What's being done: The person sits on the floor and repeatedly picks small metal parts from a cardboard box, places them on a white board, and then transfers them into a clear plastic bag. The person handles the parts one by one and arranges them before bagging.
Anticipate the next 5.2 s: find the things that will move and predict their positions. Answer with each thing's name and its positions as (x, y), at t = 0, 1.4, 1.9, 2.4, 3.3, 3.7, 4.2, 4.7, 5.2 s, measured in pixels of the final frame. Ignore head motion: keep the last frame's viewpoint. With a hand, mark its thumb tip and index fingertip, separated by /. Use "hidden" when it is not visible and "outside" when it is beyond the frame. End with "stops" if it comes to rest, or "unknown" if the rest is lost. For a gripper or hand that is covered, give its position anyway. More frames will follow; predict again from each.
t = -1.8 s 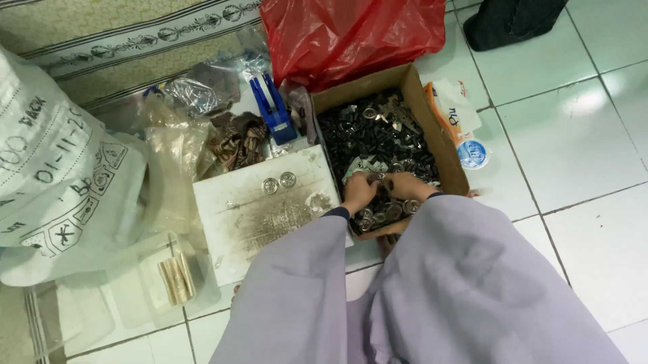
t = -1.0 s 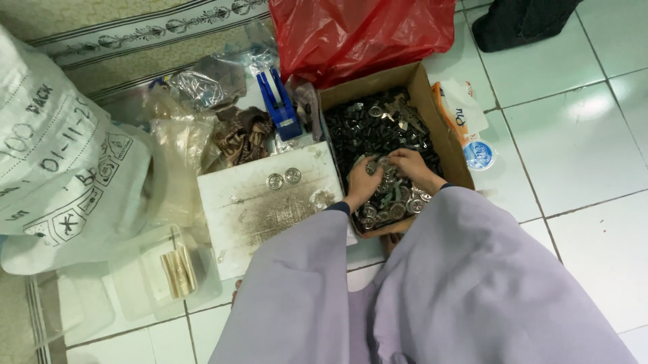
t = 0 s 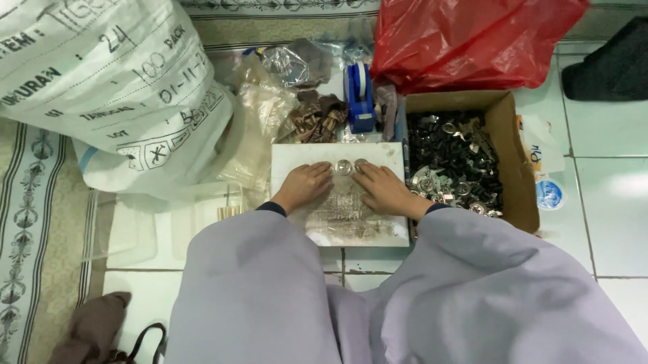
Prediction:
round silver metal disc: hidden hidden hidden hidden hidden hidden (453, 193) (441, 181) (326, 174)
left hand: (330, 182)/(333, 171) (336, 195)/(338, 170) (349, 190)/(348, 169) (435, 205)/(441, 194) (431, 219)/(433, 192) (427, 205)/(427, 190) (444, 192)/(436, 186) (441, 179)/(444, 172) (330, 178)/(329, 167)
right hand: (361, 198)/(351, 175) (345, 194)/(345, 169) (364, 189)/(359, 163) (450, 210)/(446, 185) (439, 218)/(438, 201) (450, 214)/(447, 206) (459, 195)/(462, 195) (442, 184)/(444, 183) (370, 194)/(367, 182)

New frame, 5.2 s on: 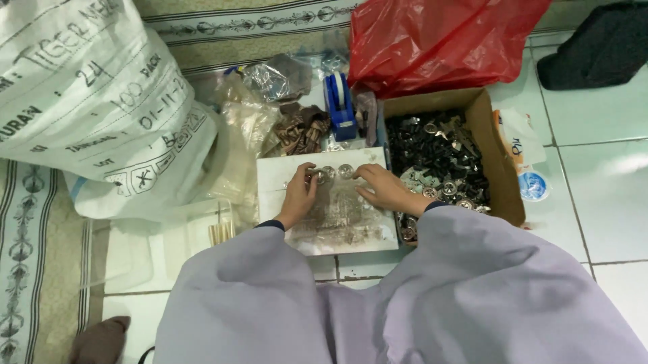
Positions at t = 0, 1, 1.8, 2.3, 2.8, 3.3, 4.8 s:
round silver metal disc: (313, 173) (296, 172) (295, 172) (294, 174) hidden hidden hidden
left hand: (316, 177)/(315, 166) (328, 201)/(316, 174) (327, 204)/(317, 176) (325, 204)/(315, 178) (308, 187)/(302, 170) (303, 181)/(303, 173) (313, 185)/(316, 167)
right hand: (356, 188)/(353, 177) (338, 200)/(332, 176) (336, 202)/(332, 176) (336, 202)/(331, 178) (330, 204)/(320, 179) (317, 201)/(309, 172) (332, 201)/(327, 176)

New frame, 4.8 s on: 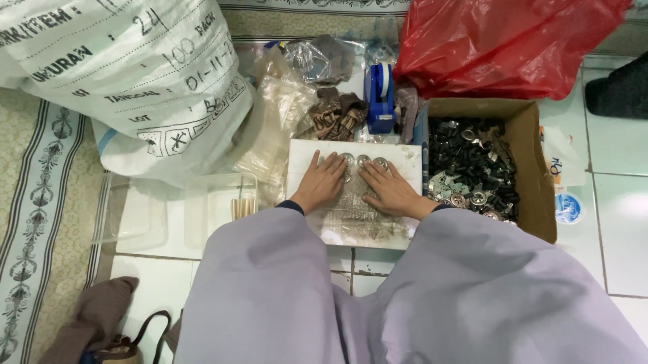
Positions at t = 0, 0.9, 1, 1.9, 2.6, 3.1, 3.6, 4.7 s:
left hand: (343, 180)/(348, 161) (345, 187)/(349, 166) (345, 187)/(348, 166) (441, 209)/(454, 184) (441, 214)/(448, 194) (437, 217)/(437, 207) (447, 219)/(439, 212) (469, 198)/(464, 183)
right hand: (360, 199)/(359, 172) (365, 205)/(362, 172) (365, 204)/(361, 172) (456, 213)/(463, 180) (458, 223)/(458, 198) (460, 220)/(459, 212) (454, 220)/(456, 205) (472, 199)/(474, 203)

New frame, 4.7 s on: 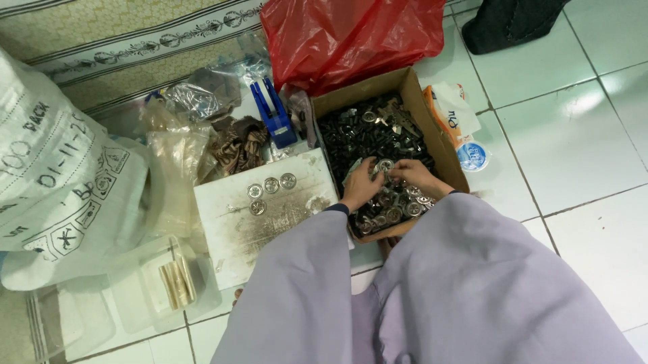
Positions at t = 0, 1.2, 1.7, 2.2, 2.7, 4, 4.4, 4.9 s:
round silver metal disc: (384, 168) (290, 204) (273, 204) stops
left hand: (382, 173)/(375, 159) (265, 211)/(260, 188) (266, 209)/(261, 189) (269, 204)/(264, 182) (275, 209)/(268, 186) (369, 197)/(369, 176) (365, 190)/(368, 181) (372, 193)/(372, 180)
right hand: (388, 171)/(393, 174) (293, 202)/(299, 201) (281, 203)/(285, 197) (290, 197)/(284, 185) (287, 206)/(283, 187) (391, 213)/(378, 187) (387, 208)/(381, 189) (382, 197)/(380, 193)

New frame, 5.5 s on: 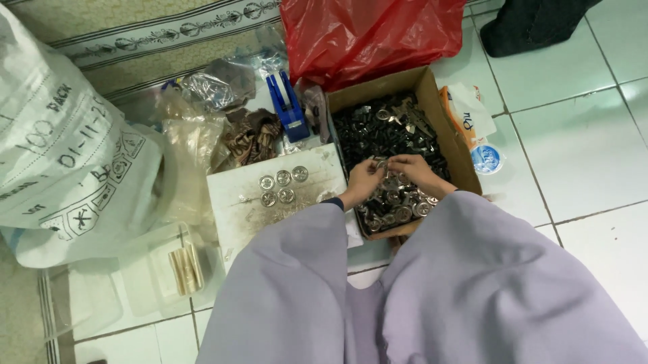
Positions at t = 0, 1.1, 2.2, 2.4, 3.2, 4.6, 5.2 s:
round silver metal disc: (381, 164) (310, 192) (303, 188) stops
left hand: (384, 170)/(382, 166) (281, 197)/(276, 179) (292, 192)/(287, 175) (288, 193)/(286, 174) (298, 189)/(296, 168) (383, 189)/(379, 178) (390, 178)/(384, 163)
right hand: (387, 163)/(386, 163) (313, 194)/(316, 188) (304, 191)/(298, 175) (304, 191)/(298, 174) (317, 179)/(309, 161) (404, 186)/(405, 166) (398, 171)/(398, 168)

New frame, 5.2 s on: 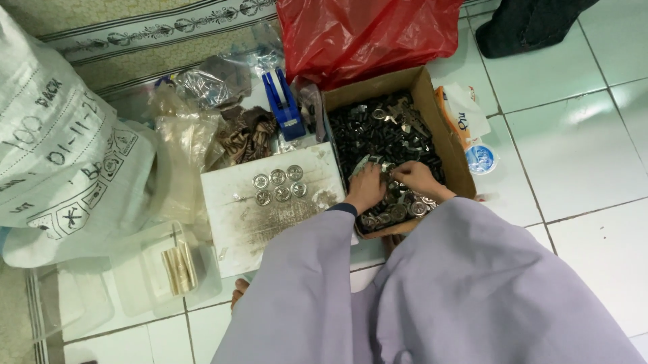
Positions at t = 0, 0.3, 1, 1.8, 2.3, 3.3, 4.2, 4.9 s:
round silver metal disc: (389, 172) (386, 166) (343, 172) (304, 209) stops
left hand: (384, 183)/(378, 167) (387, 170)/(384, 164) (336, 176)/(344, 164) (290, 231)/(287, 202) (291, 196)/(280, 173) (291, 197)/(280, 173) (383, 196)/(381, 167) (384, 204)/(379, 184)
right hand: (392, 175)/(392, 172) (391, 161)/(390, 163) (348, 169)/(346, 169) (311, 202)/(309, 198) (305, 204)/(294, 181) (308, 203)/(292, 182) (399, 202)/(396, 181) (406, 206)/(401, 189)

